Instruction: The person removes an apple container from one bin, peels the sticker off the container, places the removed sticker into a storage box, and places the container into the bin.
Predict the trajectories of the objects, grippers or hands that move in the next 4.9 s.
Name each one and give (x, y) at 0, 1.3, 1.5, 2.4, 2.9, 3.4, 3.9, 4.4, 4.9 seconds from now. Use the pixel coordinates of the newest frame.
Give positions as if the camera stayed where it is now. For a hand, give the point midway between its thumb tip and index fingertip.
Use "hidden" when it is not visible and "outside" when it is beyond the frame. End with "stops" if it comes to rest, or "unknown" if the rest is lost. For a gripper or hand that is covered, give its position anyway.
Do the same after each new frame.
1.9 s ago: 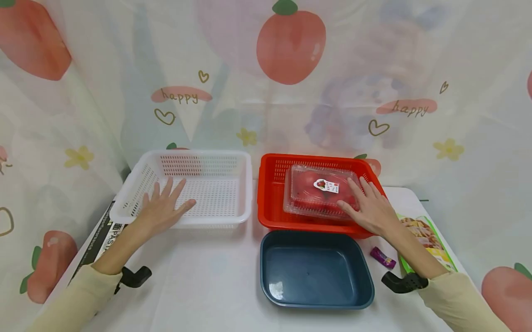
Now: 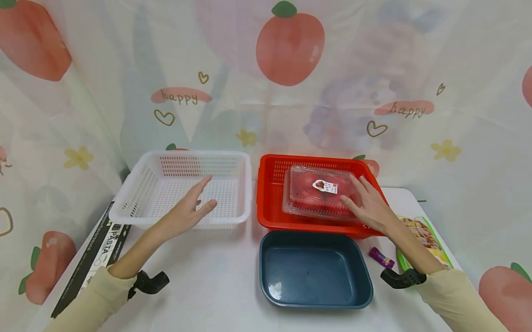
left hand: (224, 189) (267, 205) (273, 206) (279, 205) stops

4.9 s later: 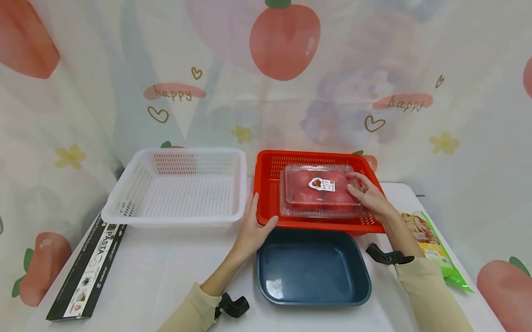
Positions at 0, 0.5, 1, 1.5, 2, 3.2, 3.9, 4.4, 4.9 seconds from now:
clear plastic container of red apples: (322, 191) (322, 188) (323, 186) (318, 183) (322, 181) (327, 206) (333, 221) (336, 226) (334, 226)
white fruit label sticker: (322, 184) (324, 181) (325, 179) (321, 175) (327, 172) (332, 197) (338, 212) (340, 217) (338, 216)
right hand: (355, 179) (358, 176) (359, 174) (356, 171) (365, 171) (378, 194) (384, 206) stops

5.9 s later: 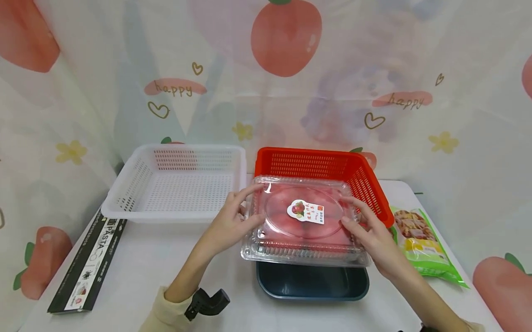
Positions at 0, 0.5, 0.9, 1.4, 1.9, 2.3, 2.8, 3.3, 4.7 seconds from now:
clear plastic container of red apples: (304, 221) (291, 215) (279, 212) (264, 216) (249, 228) (219, 244) (196, 260) (184, 273) (184, 266)
white fruit label sticker: (306, 212) (291, 207) (281, 203) (267, 206) (253, 216) (221, 232) (202, 249) (188, 263) (186, 258)
left hand: (274, 201) (266, 198) (254, 193) (242, 194) (227, 207) (195, 221) (175, 235) (163, 247) (166, 239)
right hand: (351, 207) (332, 206) (324, 203) (310, 208) (297, 219) (269, 235) (249, 249) (233, 262) (224, 260)

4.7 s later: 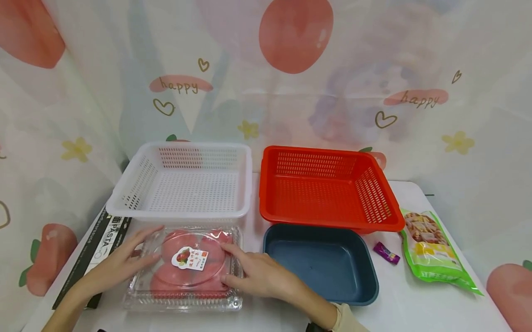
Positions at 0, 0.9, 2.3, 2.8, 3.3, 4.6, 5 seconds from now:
white fruit label sticker: (190, 259) (187, 260) (187, 260) (179, 261) (179, 259) hidden (181, 264)
left hand: (170, 238) (174, 233) (176, 229) stops
right hand: (229, 262) (230, 261) (178, 263) (178, 264) (178, 261) (185, 258) (184, 254)

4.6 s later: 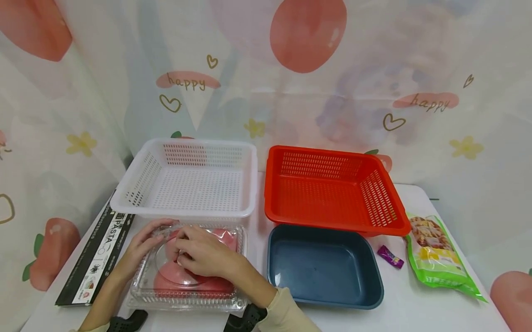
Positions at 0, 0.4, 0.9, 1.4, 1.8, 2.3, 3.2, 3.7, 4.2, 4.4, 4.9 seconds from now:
white fruit label sticker: hidden (186, 262) (189, 263) (189, 263) (192, 263) (196, 263) (198, 262) (199, 261) stops
right hand: (189, 256) (189, 253) (188, 254) (187, 256) (192, 257) (194, 256) (196, 254) (198, 254) (200, 250) stops

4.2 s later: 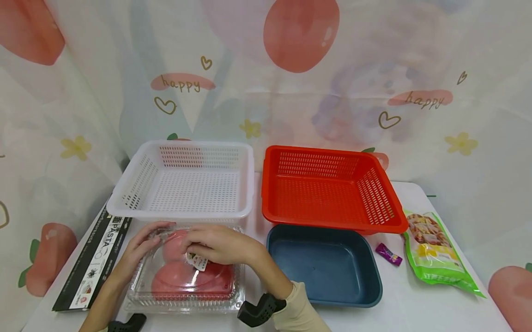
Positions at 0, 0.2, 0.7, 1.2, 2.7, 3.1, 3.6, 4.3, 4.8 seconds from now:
white fruit label sticker: (197, 262) (197, 261) (198, 260) (198, 256) (222, 257) (255, 255) (283, 248) (286, 246) (293, 255)
right hand: (197, 252) (197, 251) (197, 251) (198, 245) (240, 247) (275, 247) (302, 243) (305, 241) (309, 251)

